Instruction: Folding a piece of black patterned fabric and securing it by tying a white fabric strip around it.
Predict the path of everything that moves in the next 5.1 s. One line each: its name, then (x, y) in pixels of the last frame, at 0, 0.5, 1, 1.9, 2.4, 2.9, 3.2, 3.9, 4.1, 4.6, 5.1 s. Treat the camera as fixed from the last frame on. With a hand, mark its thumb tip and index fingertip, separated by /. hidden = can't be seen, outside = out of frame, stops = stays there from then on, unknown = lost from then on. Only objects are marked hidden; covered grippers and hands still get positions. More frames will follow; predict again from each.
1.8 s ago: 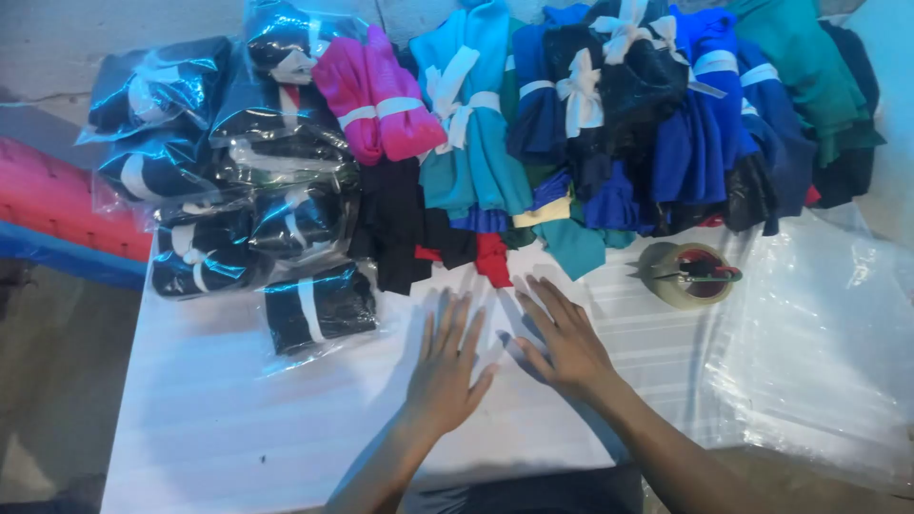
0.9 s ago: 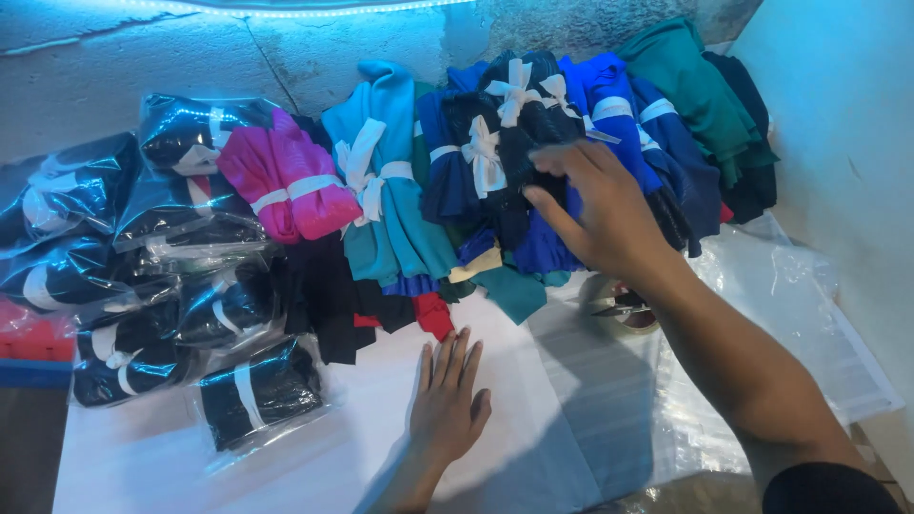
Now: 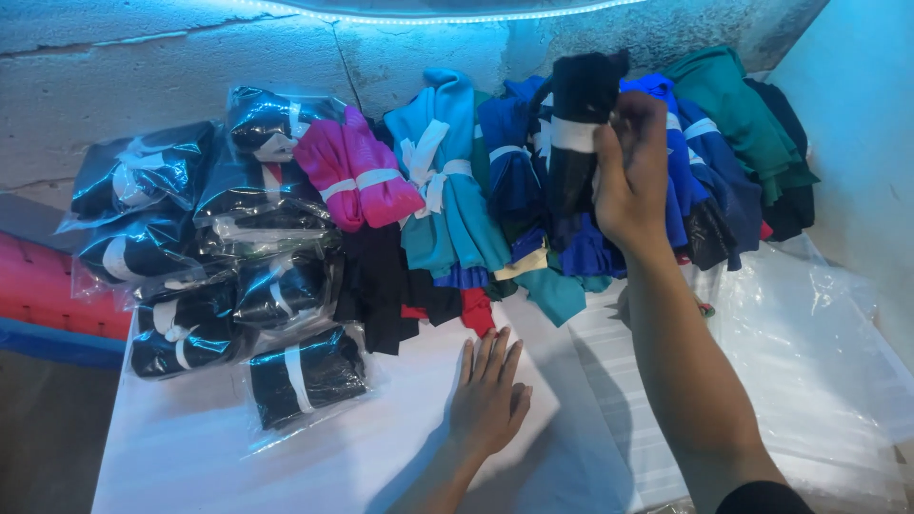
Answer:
black patterned fabric: (578, 128) (466, 341) (454, 349) (450, 357) (446, 357) (476, 367) (478, 358) (466, 384) (467, 384) (463, 392) (469, 379)
white fabric strip: (574, 136) (488, 337) (466, 360) (461, 352) (465, 360) (505, 392) (511, 382) (464, 359) (467, 362) (469, 362) (462, 352)
left hand: (530, 387)/(519, 343) (478, 353)/(459, 320) (440, 343)/(439, 317) (444, 341)/(434, 324) (430, 323)/(421, 316) (475, 348)/(468, 328) (475, 347)/(470, 329) (442, 336)/(456, 330) (444, 337)/(459, 331) (445, 355)/(455, 352) (459, 359)/(464, 342)
right hand: (606, 128)/(615, 106) (475, 349)/(482, 315) (466, 368)/(474, 349) (473, 365)/(477, 358) (490, 378)/(476, 398) (498, 339)/(499, 362) (515, 332)/(516, 360) (475, 361)/(478, 356) (480, 363)/(484, 359) (492, 361)/(495, 360) (484, 352)/(485, 349)

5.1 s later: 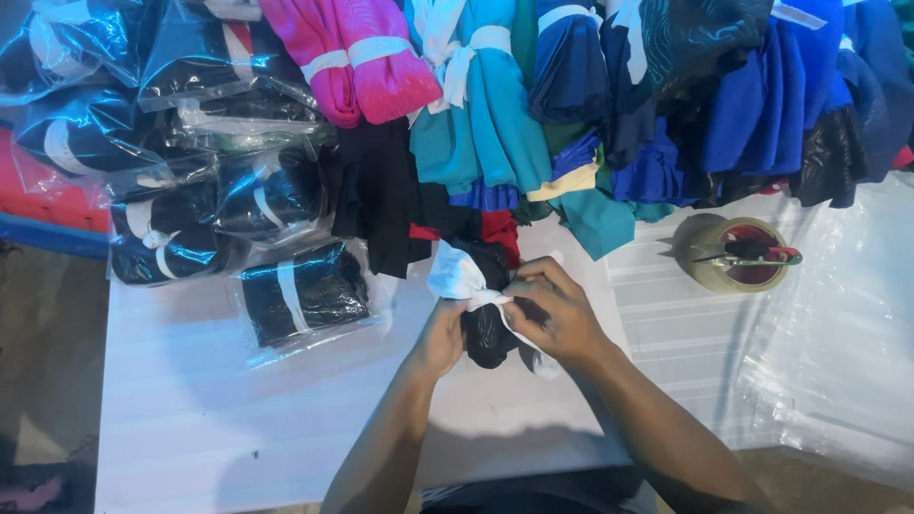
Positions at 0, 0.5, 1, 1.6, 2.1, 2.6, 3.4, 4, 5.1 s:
black patterned fabric: (484, 314) (481, 313) (481, 324) (465, 324) (460, 318) (468, 326) (472, 303) (502, 318) (470, 360)
white fabric strip: (478, 293) (483, 289) (507, 299) (487, 300) (557, 277) (533, 304) (725, 305) (683, 309) (683, 309)
left hand: (474, 296)/(482, 274) (497, 320)/(495, 293) (489, 330)/(500, 281) (479, 318)/(481, 276) (485, 344)/(500, 314) (490, 344)/(507, 320) (497, 304)/(495, 277) (514, 317)/(511, 292) (399, 319)/(423, 315)
right hand: (505, 297)/(507, 294) (539, 277)/(539, 275) (554, 261)/(553, 260) (527, 296)/(528, 280) (643, 223)/(602, 250) (506, 329)/(489, 325) (708, 301)/(720, 312) (608, 343)/(607, 300) (487, 338)/(495, 293)

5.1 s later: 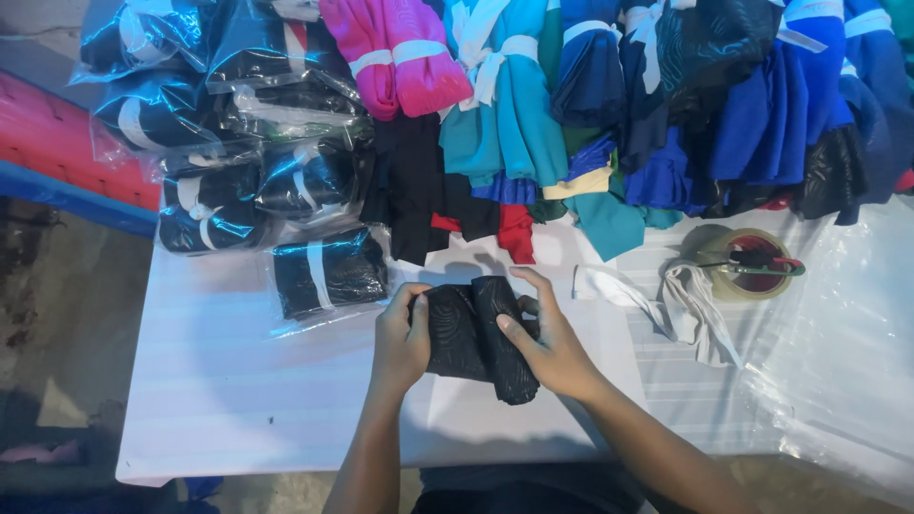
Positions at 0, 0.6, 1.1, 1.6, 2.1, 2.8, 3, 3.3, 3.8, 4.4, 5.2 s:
black patterned fabric: (478, 336) (471, 333) (478, 345) (483, 344) (474, 335) (520, 327) (536, 327) (545, 326) (553, 334) (538, 335) (523, 344)
white fabric strip: (678, 300) (678, 300) (678, 300) (718, 271) (724, 281) stops
black fabric bundle in clear bag: (328, 273) (328, 273) (328, 273) (328, 273) (328, 273) (328, 273) (328, 273) (328, 273) (328, 273) (279, 292) (279, 289)
left hand: (415, 294)/(438, 294) (464, 353)/(455, 296) (465, 350)/(455, 295) (467, 350)/(456, 295) (487, 349)/(473, 293) (490, 346)/(492, 302) (489, 346)/(495, 304) (483, 348)/(491, 306) (458, 347)/(463, 301) (375, 324)/(363, 284) (444, 367)/(441, 319)
right hand: (496, 312)/(506, 275) (462, 363)/(467, 320) (628, 314)/(632, 285) (672, 303)/(698, 269) (469, 385)/(461, 349) (546, 354)/(551, 318) (625, 330)/(630, 294) (630, 327)/(664, 295) (651, 322)/(683, 293) (671, 316)/(703, 295) (645, 333)/(670, 298)

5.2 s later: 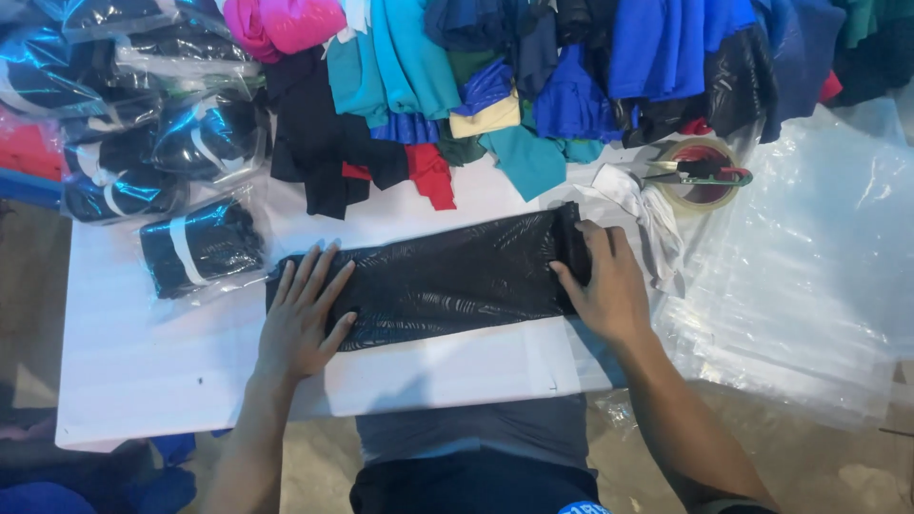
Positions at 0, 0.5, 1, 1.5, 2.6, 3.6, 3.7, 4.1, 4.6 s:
black patterned fabric: (436, 283) (438, 286) (435, 281) (440, 282) (427, 289) (428, 290) (425, 288) (423, 286) (415, 284)
black fabric bundle in clear bag: (201, 247) (201, 247) (201, 247) (201, 247) (166, 247) (108, 272) stops
left hand: (359, 312)/(356, 264) (353, 316)/(350, 267) (330, 318)/(325, 267) (374, 287)/(380, 262) (245, 266)/(228, 230) (460, 301)/(469, 282) (464, 299)/(469, 282) (463, 262)/(470, 251) (466, 275)/(467, 252)
right hand: (557, 263)/(580, 226) (591, 260)/(612, 237) (625, 259)/(638, 233) (515, 310)/(517, 264) (470, 288)/(468, 247) (492, 300)/(484, 291) (484, 290)/(482, 286) (489, 284)/(482, 247) (486, 283)/(481, 257)

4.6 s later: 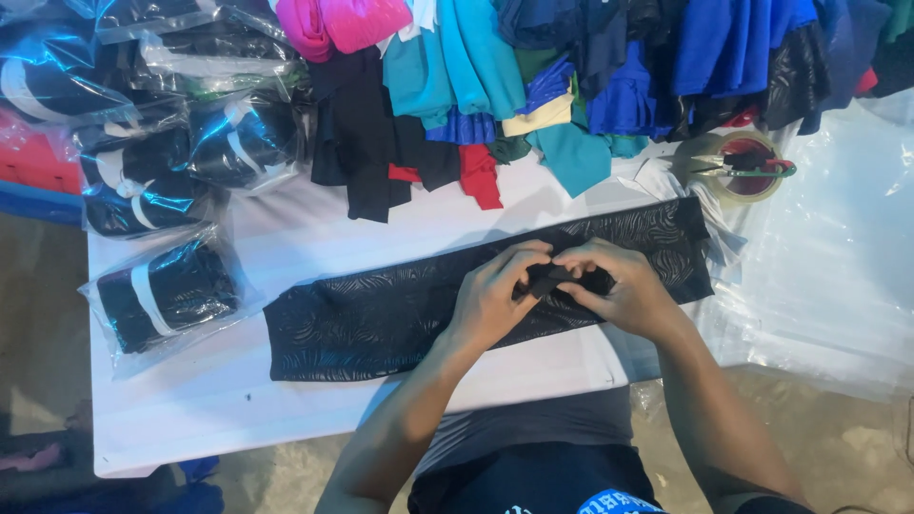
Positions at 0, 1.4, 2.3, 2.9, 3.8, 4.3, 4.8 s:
black patterned fabric: (491, 294) (508, 282) (492, 282) (500, 282) (498, 281) (500, 305) (504, 315)
left hand: (544, 283)/(553, 261) (533, 169)/(549, 139) (327, 330)/(317, 289) (317, 315)/(318, 308) (317, 332)/(318, 322) (343, 438)/(336, 421) (357, 456)/(355, 443)
right hand: (560, 288)/(556, 264) (588, 252)/(588, 234) (617, 251)/(617, 230) (619, 234)/(619, 225) (661, 265)/(644, 254) (708, 353)/(690, 341) (679, 412)/(659, 385)

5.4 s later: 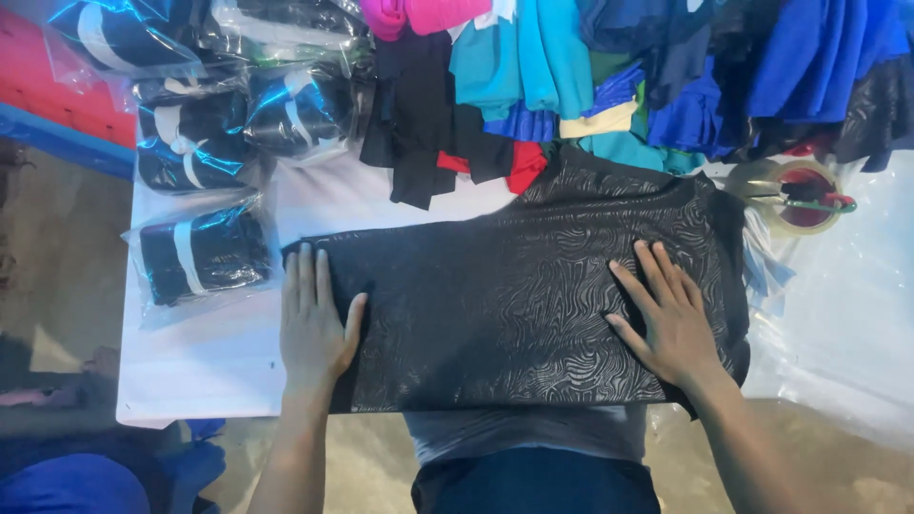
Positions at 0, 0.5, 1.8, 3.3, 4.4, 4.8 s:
black patterned fabric: (526, 300) (521, 296) (525, 303) (518, 321) (517, 311) (514, 309)
left hand: (364, 292)/(324, 254) (409, 296)/(385, 245) (528, 211)/(522, 186) (550, 246)/(576, 238) (546, 259)/(568, 219) (545, 269)/(566, 228)
right hand: (607, 315)/(609, 265) (609, 302)/(620, 247) (588, 172)/(599, 143) (701, 233)/(700, 215) (667, 259)/(678, 211) (652, 271)/(695, 209)

